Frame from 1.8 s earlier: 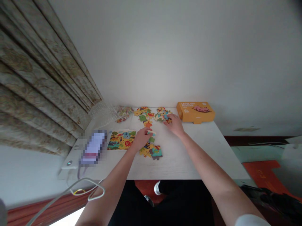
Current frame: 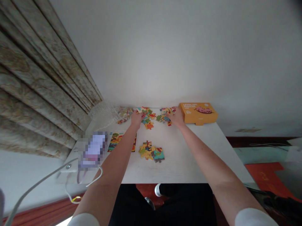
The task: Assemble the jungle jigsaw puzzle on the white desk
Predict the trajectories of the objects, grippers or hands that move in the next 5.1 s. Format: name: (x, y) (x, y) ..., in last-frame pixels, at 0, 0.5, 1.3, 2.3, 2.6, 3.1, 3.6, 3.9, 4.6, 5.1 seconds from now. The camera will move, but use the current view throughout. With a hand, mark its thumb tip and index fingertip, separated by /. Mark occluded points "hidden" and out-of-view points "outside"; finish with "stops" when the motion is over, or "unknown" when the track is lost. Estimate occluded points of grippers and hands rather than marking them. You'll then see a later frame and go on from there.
teal and red corner puzzle piece: (159, 154) (159, 154) (159, 154) (159, 154) (159, 154) (159, 154) (159, 154) (159, 154) (163, 153) (166, 141)
left hand: (143, 113)/(141, 109) (138, 109)/(135, 105) (155, 122)/(159, 115) (161, 127)/(164, 118) (163, 123)/(164, 118) (157, 117)/(156, 109) (150, 117)/(148, 110) (152, 122)/(153, 116) (149, 149)/(153, 143) (148, 140)/(153, 135)
right hand: (166, 115)/(171, 109) (169, 119)/(168, 114) (166, 126)/(165, 126) (167, 125)/(165, 123) (170, 125)/(169, 122) (171, 122)/(171, 120) (171, 122)/(170, 120) (170, 121)/(170, 119) (160, 156)/(160, 147) (164, 143)/(166, 135)

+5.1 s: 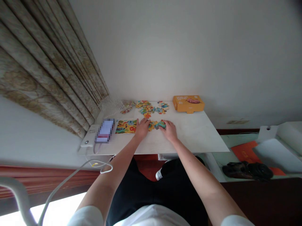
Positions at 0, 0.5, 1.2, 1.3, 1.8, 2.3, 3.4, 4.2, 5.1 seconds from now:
teal and red corner puzzle piece: (162, 125) (165, 127) (162, 136) (162, 135) (163, 140) (161, 143) (154, 143) (147, 143) (146, 142)
left hand: (147, 124)/(151, 121) (148, 140)/(154, 137) (148, 143)/(156, 135) (148, 143)/(154, 136) (149, 136)/(155, 134) (148, 137)/(153, 136) (152, 141)/(155, 140) (146, 145)/(149, 141) (146, 143)/(147, 139)
right hand: (160, 127)/(161, 121) (166, 124)/(165, 123) (162, 133)/(162, 131) (163, 133)/(162, 132) (166, 137)/(163, 134) (165, 141)/(163, 137) (154, 146)/(154, 142) (149, 131)/(149, 125) (161, 126)/(159, 122)

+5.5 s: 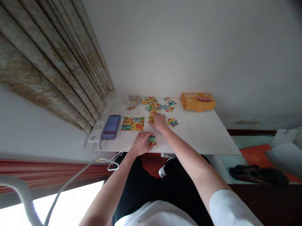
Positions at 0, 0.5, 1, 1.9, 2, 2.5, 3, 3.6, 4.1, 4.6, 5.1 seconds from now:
yellow-green puzzle piece: (151, 117) (160, 115) (177, 134) (182, 133) stops
blue and yellow puzzle piece: hidden hidden (165, 122) (165, 125) (164, 126) (160, 134) (164, 131) (155, 130) (154, 125) (154, 126) (154, 128)
blue and yellow puzzle piece: hidden hidden hidden (173, 122) (174, 123) (172, 121) (172, 121) (161, 132) (163, 128) stops
left hand: (152, 143)/(154, 136) (152, 143)/(154, 135) (153, 131)/(155, 127) (163, 130)/(164, 122) (162, 132)/(164, 124) (159, 140)/(160, 131) (165, 134)/(161, 126) (156, 130)/(156, 129) (155, 128)/(155, 121) (153, 122)/(157, 117) (153, 126)/(155, 124)
right hand: (149, 121)/(150, 113) (159, 120)/(159, 110) (172, 135)/(175, 129) (178, 129)/(179, 125) (175, 126)/(177, 122) (173, 124)/(174, 117) (170, 124)/(174, 119) (158, 140)/(158, 130) (165, 131)/(163, 127) stops

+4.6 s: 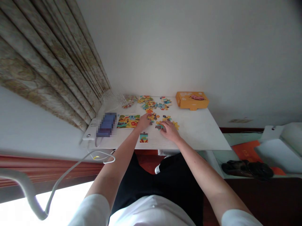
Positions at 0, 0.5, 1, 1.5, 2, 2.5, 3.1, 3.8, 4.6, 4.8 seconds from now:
left hand: (149, 120)/(152, 116) (149, 124)/(150, 122) (148, 130)/(150, 124) (149, 131)/(152, 127) (150, 130)/(152, 127) (148, 131)/(152, 127) (153, 134)/(157, 130) (149, 131)/(154, 128) (152, 137)/(157, 134) (152, 137)/(157, 134)
right hand: (162, 129)/(159, 125) (162, 130)/(157, 125) (160, 130)/(157, 127) (161, 130)/(157, 126) (159, 131)/(155, 128) (156, 131)/(154, 128) (168, 122)/(169, 115) (167, 119)/(167, 116) (158, 116)/(160, 112) (154, 119)/(155, 111)

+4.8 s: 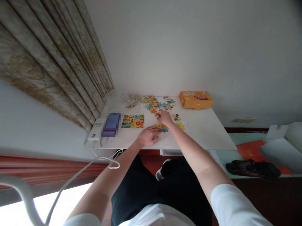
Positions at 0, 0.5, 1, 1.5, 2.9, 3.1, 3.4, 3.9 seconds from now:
orange and brown puzzle piece: (158, 116) (159, 117) (154, 119) (156, 120) (157, 119) (153, 118) stops
left hand: (157, 136)/(162, 133) (157, 137)/(163, 134) (158, 138)/(164, 133) (158, 138)/(164, 133) (162, 132)/(166, 126) (159, 129)/(162, 125) (157, 128)/(160, 125) (148, 137)/(150, 129)
right hand: (158, 118)/(159, 111) (157, 118)/(159, 117) (155, 120)/(154, 117) (157, 121)/(156, 119) (183, 121)/(182, 119) stops

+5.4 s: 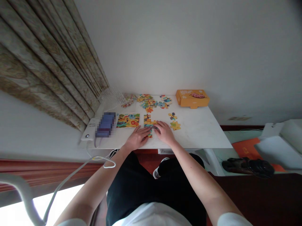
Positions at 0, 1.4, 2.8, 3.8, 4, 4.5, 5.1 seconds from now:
left hand: (147, 137)/(152, 134) (148, 138)/(151, 133) (147, 137)/(151, 131) (149, 137)/(152, 132) (154, 130)/(155, 124) (154, 130)/(154, 122) (145, 126)/(149, 123)
right hand: (155, 129)/(152, 126) (175, 128)/(178, 123) (173, 119)/(175, 115) (172, 134)/(173, 126) (173, 133)/(173, 126) (173, 128)/(173, 125) (149, 109)/(147, 106)

